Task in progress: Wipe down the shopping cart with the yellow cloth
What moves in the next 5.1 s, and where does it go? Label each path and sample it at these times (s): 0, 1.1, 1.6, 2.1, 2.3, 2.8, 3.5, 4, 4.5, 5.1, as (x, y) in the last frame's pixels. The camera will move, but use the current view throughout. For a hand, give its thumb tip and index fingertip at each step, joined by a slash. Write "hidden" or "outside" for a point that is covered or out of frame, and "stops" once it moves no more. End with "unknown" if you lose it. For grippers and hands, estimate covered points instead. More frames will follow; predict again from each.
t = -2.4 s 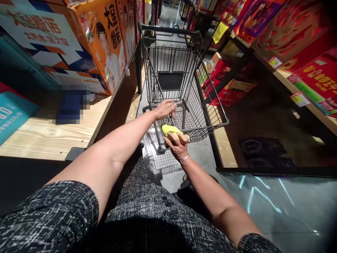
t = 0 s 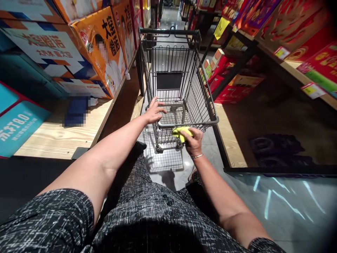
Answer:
metal wire shopping cart: (174, 86) (176, 88) (176, 89) (177, 91) (175, 90) (175, 87) (175, 88) (179, 91) (187, 91) (197, 90)
yellow cloth: (183, 132) (189, 135) (188, 126) (216, 117) (203, 124) (182, 146) (195, 118) (193, 122) (181, 126) (169, 142)
left hand: (160, 117)/(166, 115) (159, 117)/(165, 115) (158, 115)/(164, 110) (178, 135)/(182, 123) (174, 132)/(176, 123) (164, 127)/(166, 121) (166, 131)/(165, 119) (164, 128)/(162, 120) (180, 108)/(181, 116) (181, 113)/(177, 124)
right hand: (184, 136)/(181, 131) (194, 140)/(190, 137) (192, 133)/(187, 127) (218, 127)/(218, 116) (207, 131)/(206, 125) (188, 150)/(182, 148) (202, 119)/(194, 117) (200, 123)/(194, 123) (184, 133)/(179, 125) (171, 145)/(168, 145)

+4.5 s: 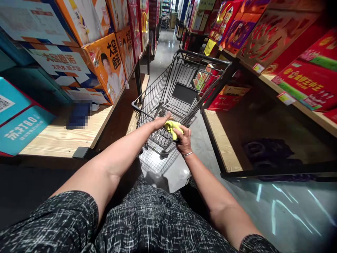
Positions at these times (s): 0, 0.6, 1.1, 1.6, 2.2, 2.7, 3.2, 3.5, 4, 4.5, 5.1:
metal wire shopping cart: (178, 98) (187, 98) (187, 97) (184, 97) (187, 98) (184, 98) (183, 97) (184, 97) (184, 97) (185, 98) (188, 105)
yellow cloth: (174, 129) (164, 145) (172, 123) (190, 110) (167, 115) (155, 141) (163, 134) (168, 130) (169, 128) (159, 137) (172, 114)
left hand: (172, 112)/(174, 120) (173, 117)/(171, 128) (168, 115)/(167, 127) (170, 126)/(163, 129) (156, 111)/(153, 125) (153, 112)/(149, 124) (156, 113)/(152, 125) (169, 116)/(166, 121) (164, 117)/(160, 122) (158, 116)/(155, 123) (153, 112)/(151, 122)
right hand: (176, 135)/(172, 128) (166, 148)/(163, 149) (178, 129)/(171, 121) (196, 109)/(192, 107) (167, 122)/(165, 118) (158, 144)/(155, 144) unknown

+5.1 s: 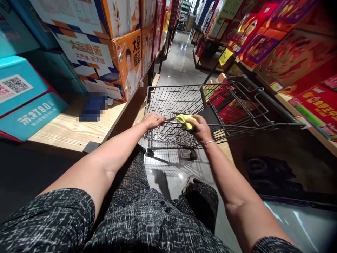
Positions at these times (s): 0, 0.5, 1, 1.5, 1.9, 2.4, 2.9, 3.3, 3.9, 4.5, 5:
metal wire shopping cart: (205, 115) (207, 120) (209, 122) (209, 122) (209, 123) (208, 122) (208, 122) (208, 122) (207, 121) (211, 122) (212, 121)
yellow cloth: (185, 120) (218, 127) (216, 127) (215, 128) (220, 129) (227, 130) (227, 132) (209, 126) (173, 149) (225, 135) (182, 150)
left hand: (167, 116)/(162, 125) (167, 117)/(162, 124) (177, 119)/(174, 120) (177, 120)/(171, 124) (176, 123)/(173, 125) (176, 122)/(172, 125) (176, 122)/(172, 125) (176, 121)/(171, 125) (174, 121)/(169, 124) (176, 121)/(171, 122) (192, 130)/(189, 127)
right hand: (190, 126)/(187, 121) (220, 136)/(219, 129) unknown

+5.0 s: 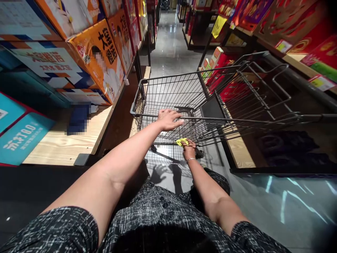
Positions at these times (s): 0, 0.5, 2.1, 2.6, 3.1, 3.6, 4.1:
metal wire shopping cart: (205, 105) (201, 107) (202, 106) (197, 107) (195, 105) (191, 107) (186, 107)
yellow cloth: (182, 142) (232, 116) (188, 142) (225, 135) (241, 132) (265, 129) hidden
left hand: (184, 120)/(183, 117) (174, 119)/(174, 116) (171, 113)/(168, 117) (164, 106)/(160, 112) (162, 105)/(158, 111) (190, 118)/(193, 107) (200, 130)/(207, 118)
right hand: (185, 149)/(180, 143) (227, 126)/(230, 113) (194, 149)/(188, 142) (221, 145)/(224, 133) unknown

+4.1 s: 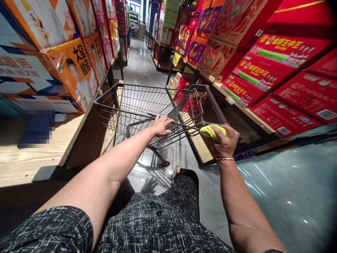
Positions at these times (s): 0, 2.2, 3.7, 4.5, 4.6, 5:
metal wire shopping cart: (158, 114) (151, 107) stops
yellow cloth: hidden (197, 98) (201, 103) (146, 115) (167, 110) (199, 104)
left hand: (170, 131)/(174, 122) (148, 107)/(149, 104) (139, 110)/(145, 102) (135, 108)/(140, 101) (134, 108)/(139, 101) (134, 105)/(136, 96)

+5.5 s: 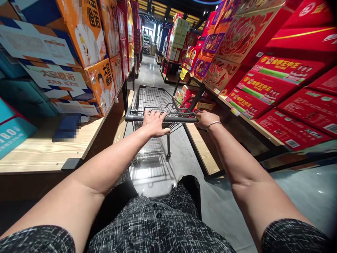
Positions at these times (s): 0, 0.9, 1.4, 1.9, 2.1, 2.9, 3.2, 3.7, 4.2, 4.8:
metal wire shopping cart: (158, 114) (159, 117) (169, 117) (171, 119) (172, 119) (168, 119) (168, 120) (167, 128) (170, 137) (166, 135)
yellow cloth: (199, 112) (171, 131) (174, 130) (186, 122) (174, 127) (177, 125) (172, 121) (169, 130) (156, 121) (145, 110)
left hand: (171, 131)/(168, 116) (174, 114)/(174, 126) (170, 115)/(169, 131) (163, 132)/(165, 128) (161, 130)/(163, 127) (131, 111)/(135, 109) (133, 109)/(130, 99) (141, 109)/(132, 98) (137, 111)/(129, 97) (143, 109)/(142, 110)
right hand: (196, 123)/(196, 118) (171, 142)/(167, 129) (173, 138)/(171, 130) (185, 135)/(184, 122) (178, 134)/(172, 123) (178, 129)/(176, 123) (175, 126)/(172, 120) (173, 134)/(167, 130) (162, 124)/(158, 121) (144, 109)/(145, 106)

